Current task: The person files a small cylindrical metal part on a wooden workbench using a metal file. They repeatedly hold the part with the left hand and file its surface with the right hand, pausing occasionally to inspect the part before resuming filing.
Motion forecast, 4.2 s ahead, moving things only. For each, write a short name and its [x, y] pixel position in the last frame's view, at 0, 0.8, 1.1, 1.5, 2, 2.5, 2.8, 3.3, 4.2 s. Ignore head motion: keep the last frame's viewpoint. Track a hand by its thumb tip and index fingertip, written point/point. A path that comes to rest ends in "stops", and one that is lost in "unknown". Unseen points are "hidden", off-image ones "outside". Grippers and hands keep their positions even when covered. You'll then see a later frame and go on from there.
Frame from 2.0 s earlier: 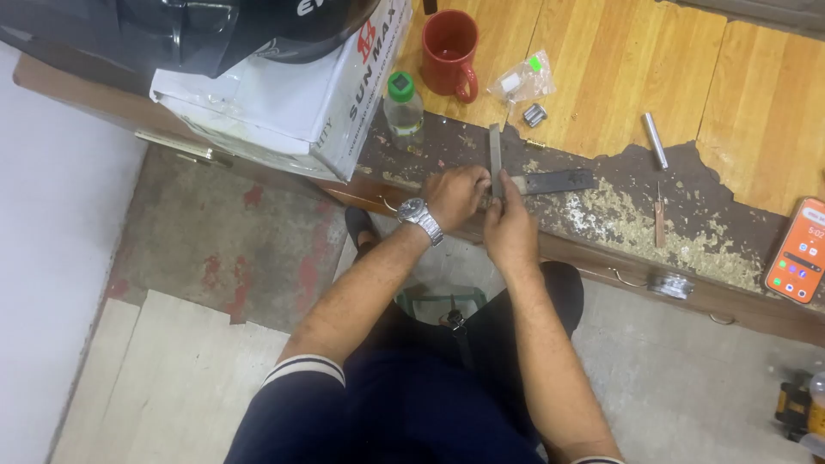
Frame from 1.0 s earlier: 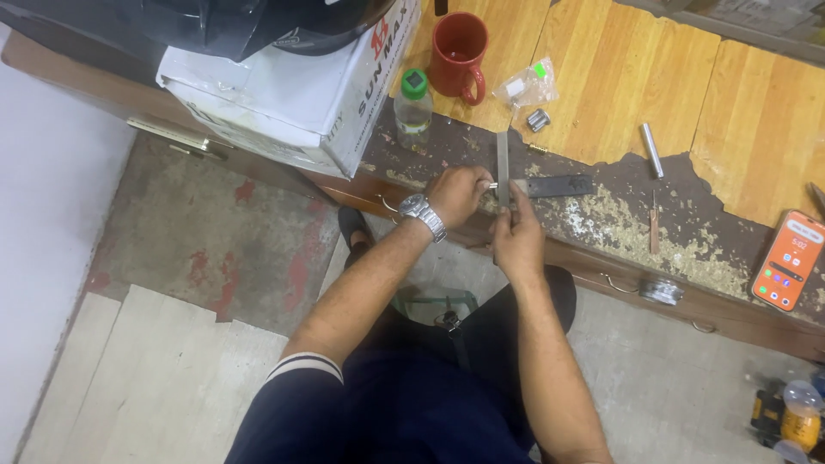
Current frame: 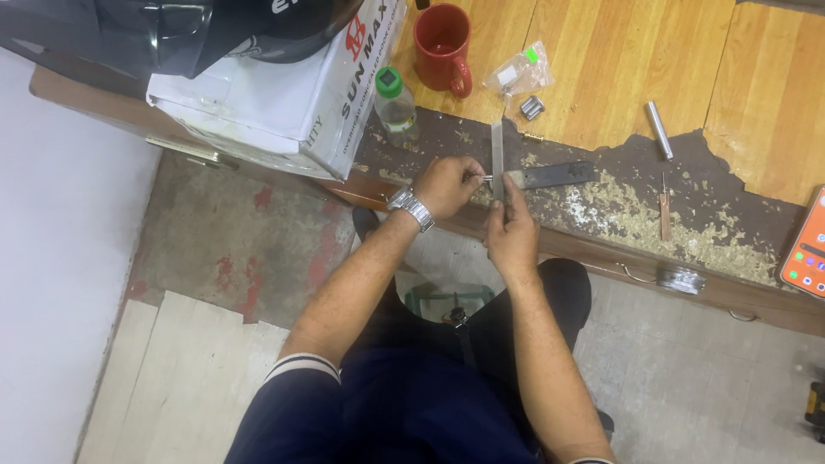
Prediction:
flat metal file with black handle: [498, 177] [495, 174] [493, 174] [492, 176] [490, 198] [489, 181] [488, 177] [489, 197] [563, 201]
right hand: [498, 206]/[504, 178] [496, 203]/[501, 174] [495, 203]/[500, 175] [491, 204]/[498, 174] [488, 231]/[496, 199] [489, 211]/[494, 179] [490, 206]/[494, 176] [490, 232]/[495, 203] [552, 215]/[550, 204]

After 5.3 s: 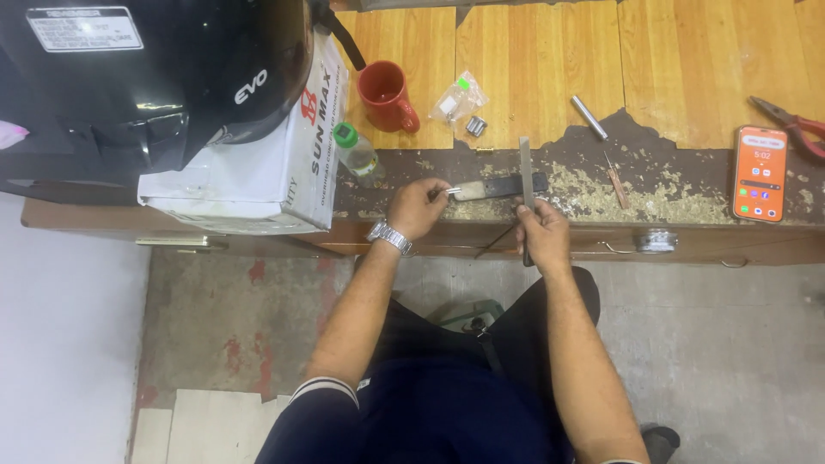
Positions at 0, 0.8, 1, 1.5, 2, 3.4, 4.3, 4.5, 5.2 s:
flat metal file with black handle: [527, 195] [465, 191] [459, 190] [454, 188] [452, 189] [456, 212] [453, 196] [450, 192] [484, 233]
right hand: [524, 210]/[520, 203] [469, 214]/[474, 186] [463, 209]/[468, 184] [456, 208]/[460, 180] [452, 215]/[457, 187] [456, 239]/[463, 211] [454, 216]/[458, 190] [449, 218]/[455, 190] [483, 255]/[489, 222]

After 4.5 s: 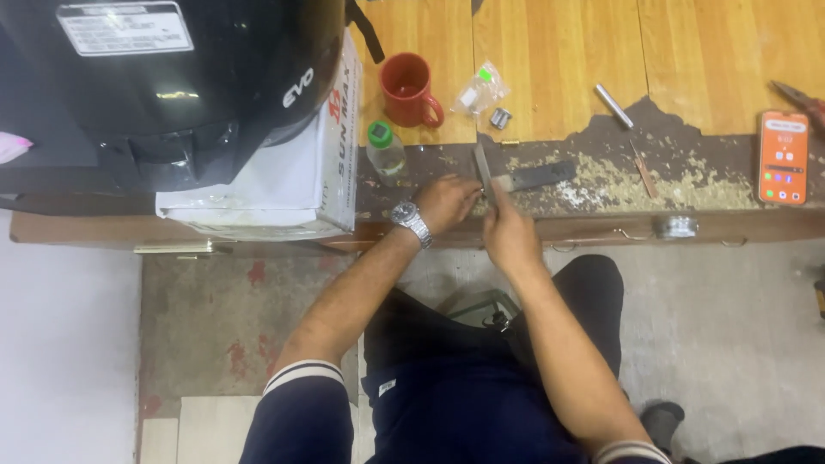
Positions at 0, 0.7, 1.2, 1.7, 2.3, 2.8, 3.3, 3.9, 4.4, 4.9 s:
flat metal file with black handle: [490, 192] [523, 232] [510, 218] [497, 200] [492, 199] [493, 202] [498, 218] [559, 242] [589, 181] [617, 131]
small silver cylindrical metal part: [480, 191] [486, 192] [485, 194] [481, 195] [479, 195] [481, 194] [480, 192] [483, 188] [496, 224] [510, 247]
left hand: [478, 197]/[483, 192] [479, 197]/[484, 191] [480, 201]/[483, 194] [478, 198]/[482, 191] [477, 198]/[483, 192] [478, 199]/[483, 193] [480, 198]/[483, 191] [477, 199]/[480, 189] [492, 234]/[496, 245] [514, 258]/[504, 250]
right hand: [492, 220]/[493, 190] [527, 256]/[530, 222] [519, 243]/[519, 210] [504, 227]/[504, 195] [496, 227]/[499, 198] [498, 228]/[500, 198] [503, 244]/[504, 213] [565, 270]/[568, 240] [599, 204]/[604, 188] [598, 169]/[626, 121]

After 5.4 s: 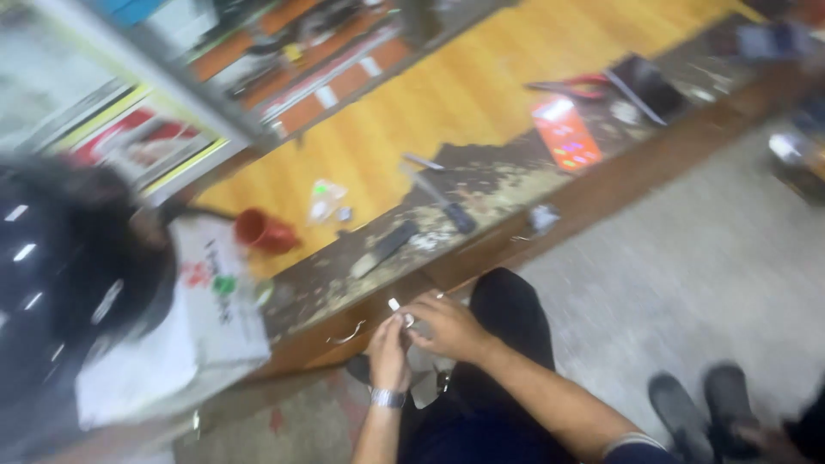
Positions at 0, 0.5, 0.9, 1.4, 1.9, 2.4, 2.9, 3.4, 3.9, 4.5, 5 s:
small silver cylindrical metal part: [396, 308] [381, 311] [371, 293] [425, 275] [404, 250] [348, 252] stops
small brass cylindrical piece: [351, 230] [351, 230] [351, 230] [348, 232] [358, 231] [350, 262] stops
left hand: [399, 317]/[407, 312] [388, 318]/[390, 312] [380, 297]/[382, 294] [360, 250]/[347, 234] [364, 236]/[362, 229] [356, 265]/[348, 259] stops
right hand: [411, 330]/[400, 314] [393, 325]/[387, 318] [380, 303]/[379, 297] [428, 263]/[422, 267] [418, 246]/[419, 251] [352, 240]/[357, 242] [356, 242]/[366, 246] stops

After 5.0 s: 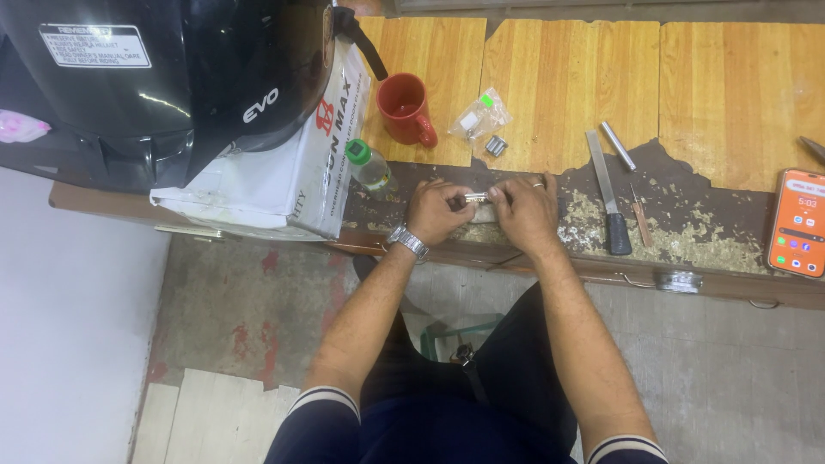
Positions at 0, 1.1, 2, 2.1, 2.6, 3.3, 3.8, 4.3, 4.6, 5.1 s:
small silver cylindrical metal part: [478, 195] [477, 195] [528, 205] [531, 201] [552, 211] [517, 269] [506, 263] [494, 263] [465, 215] [470, 217]
small brass cylindrical piece: [473, 200] [472, 201] [492, 186] [494, 185] [505, 177] [500, 178] stops
left hand: [476, 209]/[473, 198] [475, 209]/[473, 197] [478, 182]/[480, 170] [487, 171]/[488, 162] [493, 180]/[495, 164] [518, 274]/[515, 260] [503, 279]/[504, 266] [490, 273]/[492, 265] [451, 223]/[459, 217] [458, 222]/[463, 221]
right hand: [492, 189]/[494, 196] [490, 193]/[495, 196] [538, 219]/[546, 209] [541, 206]/[541, 200] [574, 211]/[561, 210] [535, 263]/[522, 257] [505, 282]/[496, 277] [484, 285]/[475, 281] [591, 240]/[611, 227] [601, 232]/[618, 221]

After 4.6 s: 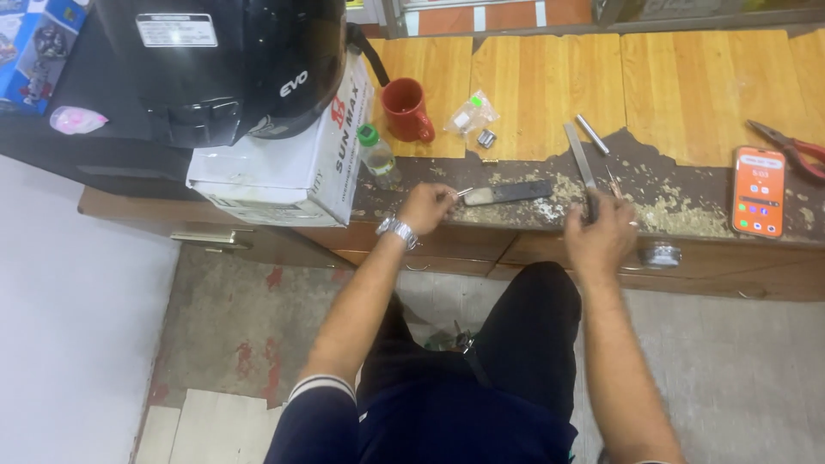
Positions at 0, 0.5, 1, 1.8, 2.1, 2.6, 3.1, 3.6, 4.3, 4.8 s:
flat metal file with black handle: [586, 177] [588, 177] [549, 217] [637, 199] [632, 183] [647, 200] [609, 174] [589, 173] [572, 189] [553, 196]
right hand: [575, 207]/[591, 193] [585, 203]/[599, 193] [559, 243]/[544, 229] [621, 167]/[600, 190] [614, 166]/[591, 198] [614, 168]/[600, 188] [587, 179]/[570, 195] [593, 178]/[578, 184] [579, 182]/[563, 192] [551, 206]/[552, 191]

